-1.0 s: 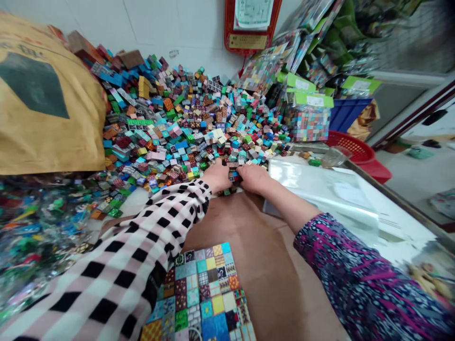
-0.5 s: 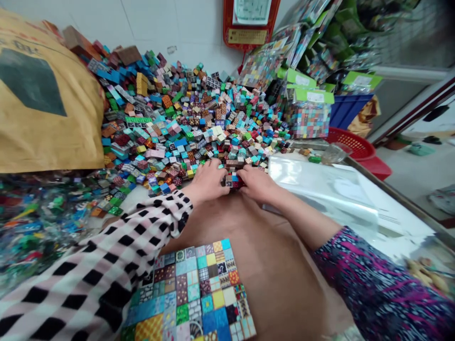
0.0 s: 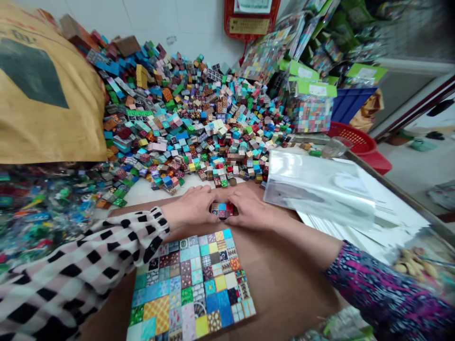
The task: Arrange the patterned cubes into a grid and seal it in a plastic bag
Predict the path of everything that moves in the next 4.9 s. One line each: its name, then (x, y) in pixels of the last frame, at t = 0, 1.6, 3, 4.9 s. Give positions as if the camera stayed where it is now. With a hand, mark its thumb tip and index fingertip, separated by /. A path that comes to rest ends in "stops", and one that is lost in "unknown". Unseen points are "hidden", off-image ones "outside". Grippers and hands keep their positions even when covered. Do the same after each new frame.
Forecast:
blue, red and black cube cluster: (223, 209) (218, 206) (222, 213) (220, 263)
right hand: (226, 220)/(222, 208) (244, 211)/(234, 203) (227, 224)/(223, 215) (231, 270)/(238, 232)

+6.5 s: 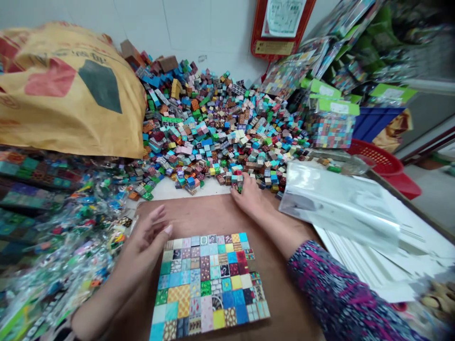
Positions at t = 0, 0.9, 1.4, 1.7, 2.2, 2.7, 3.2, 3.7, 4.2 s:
white, teal and green cube cluster: (238, 181) (235, 179) (233, 181) (232, 196) (227, 203) (229, 205) (238, 210) (241, 207) (229, 205)
left hand: (173, 224)/(165, 207) (219, 201)/(223, 194) (229, 195)/(233, 191) unknown
right hand: (235, 189)/(243, 174) (232, 189)/(237, 174) (231, 189)/(232, 174) (234, 206)/(227, 193) (241, 223)/(235, 195) (246, 217)/(241, 206) (241, 221)/(248, 217) (241, 217)/(243, 210) (233, 216)/(232, 198)

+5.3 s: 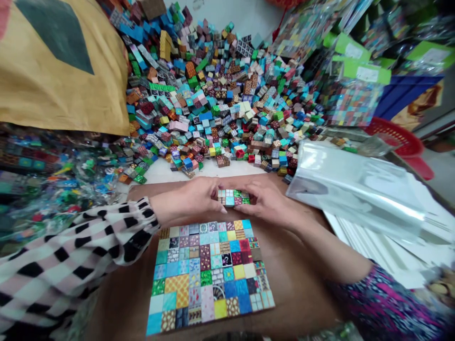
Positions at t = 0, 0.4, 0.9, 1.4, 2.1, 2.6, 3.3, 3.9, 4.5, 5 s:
rectangular grid of patterned cubes: (208, 271) (208, 271) (208, 271) (210, 271) (208, 270) (207, 266) stops
blue, red and black cube cluster: (236, 253) (236, 253) (236, 253) (236, 252) (235, 253) (231, 253) (227, 253) (235, 253) stops
white, teal and green cube cluster: (233, 198) (237, 224) (235, 228) (233, 228) (229, 228) (237, 226) (235, 229) (240, 230) (236, 228) (236, 231)
left hand: (224, 209)/(224, 199) (227, 210)/(225, 213) (211, 238)/(215, 217) (218, 282)/(227, 219) (214, 277)/(211, 232) (194, 278)/(197, 236) (166, 257)/(158, 232) (163, 256)/(158, 229) (207, 224)/(211, 226) (191, 219)/(201, 206)
right hand: (236, 206)/(226, 190) (243, 234)/(235, 219) (247, 230)/(237, 218) (245, 309)/(231, 220) (228, 303)/(230, 233) (210, 303)/(216, 237) (247, 246)/(252, 215) (249, 243)/(252, 212) (203, 320)/(178, 301) (202, 331)/(180, 304)

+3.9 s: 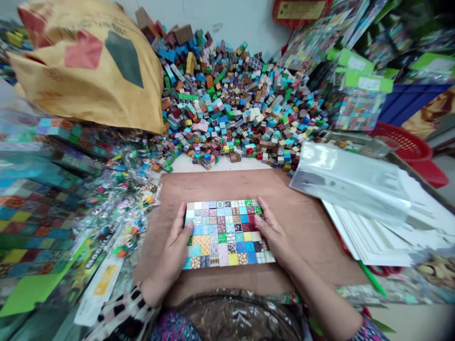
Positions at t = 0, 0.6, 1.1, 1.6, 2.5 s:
left hand: (189, 220)/(184, 204) (222, 202)/(225, 206) (211, 194)/(217, 188) (222, 224)/(222, 202) (187, 231)/(185, 208)
right hand: (255, 215)/(259, 195) (219, 268)/(201, 252) (219, 272)/(203, 253) (238, 243)/(242, 209) (219, 277)/(214, 251)

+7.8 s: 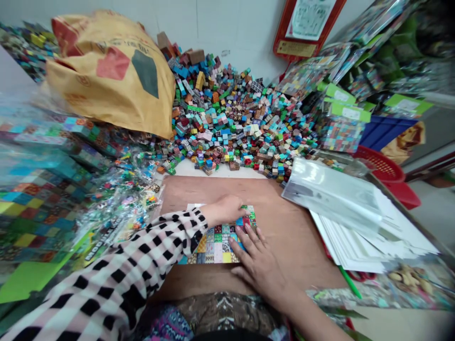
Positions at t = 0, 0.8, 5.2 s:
rectangular grid of patterned cubes: (219, 234) (220, 233) (221, 207)
blue, red and black cube cluster: (241, 224) (240, 226) (241, 203)
white, teal and green cube cluster: (247, 209) (240, 211) (244, 188)
left hand: (247, 211)/(249, 207) (187, 220)/(187, 208) (201, 194)/(194, 186)

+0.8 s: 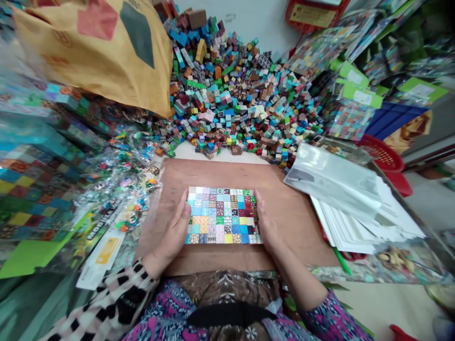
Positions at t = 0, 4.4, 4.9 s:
rectangular grid of patterned cubes: (222, 216) (222, 191) (220, 183)
blue, red and black cube cluster: (242, 209) (243, 188) (240, 181)
white, teal and green cube cluster: (242, 195) (246, 172) (246, 166)
left hand: (189, 203)/(188, 191) (202, 177)/(194, 169) (199, 173)/(191, 160)

